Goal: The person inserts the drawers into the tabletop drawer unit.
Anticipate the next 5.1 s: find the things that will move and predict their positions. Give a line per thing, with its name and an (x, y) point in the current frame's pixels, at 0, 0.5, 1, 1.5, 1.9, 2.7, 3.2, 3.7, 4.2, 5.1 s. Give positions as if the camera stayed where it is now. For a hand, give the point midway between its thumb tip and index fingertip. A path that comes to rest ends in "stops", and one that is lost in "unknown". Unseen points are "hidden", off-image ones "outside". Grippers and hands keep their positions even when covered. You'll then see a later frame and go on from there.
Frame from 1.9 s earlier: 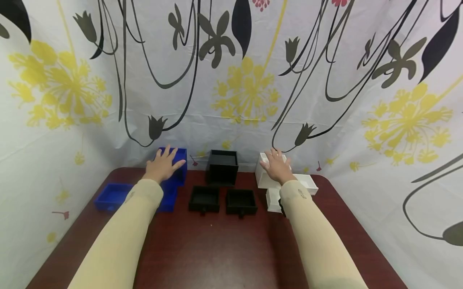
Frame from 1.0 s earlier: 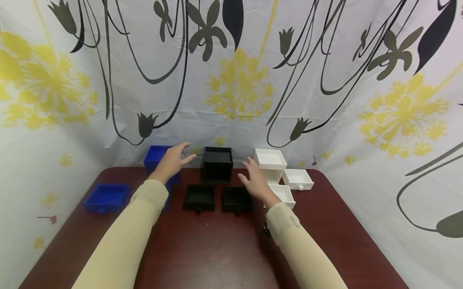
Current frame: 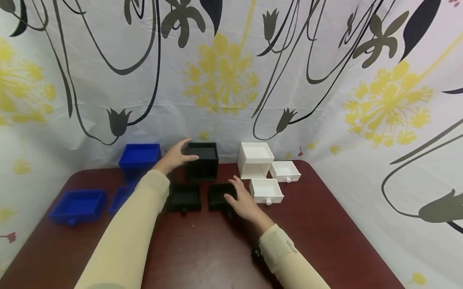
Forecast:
black drawer with knob: (220, 197) (220, 197) (220, 197) (220, 197) (219, 193) (211, 190) (203, 188) (202, 183) stops
right hand: (231, 187) (238, 189) (243, 203) (224, 206) (221, 204) (213, 201) (205, 200) (205, 194) stops

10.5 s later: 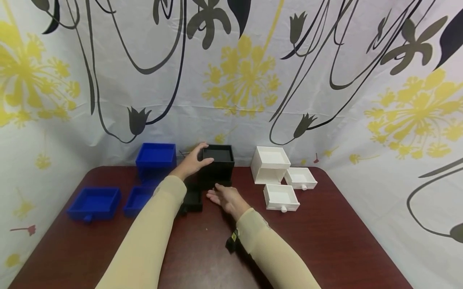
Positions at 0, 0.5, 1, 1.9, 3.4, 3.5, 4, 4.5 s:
right hand: (220, 185) (220, 185) (220, 184) (219, 182) (222, 180) (222, 182) (209, 207) (188, 210)

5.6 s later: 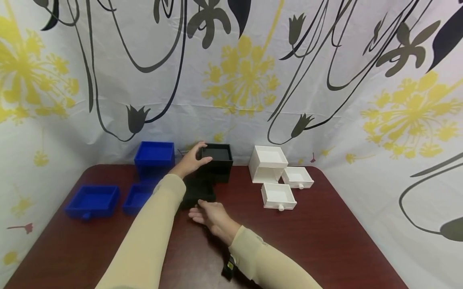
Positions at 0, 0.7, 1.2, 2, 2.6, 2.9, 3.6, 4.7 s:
black drawer with knob: (198, 191) (210, 184) (215, 182) (216, 178) stops
right hand: (200, 203) (213, 195) (217, 191) (218, 187) (218, 183) stops

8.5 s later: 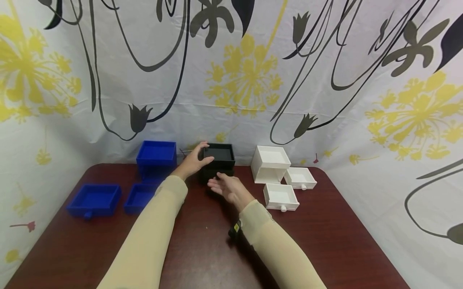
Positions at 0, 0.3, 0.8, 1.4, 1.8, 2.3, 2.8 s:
right hand: (220, 175) (220, 174) (220, 174) (220, 171) (220, 170) (221, 171) (246, 165)

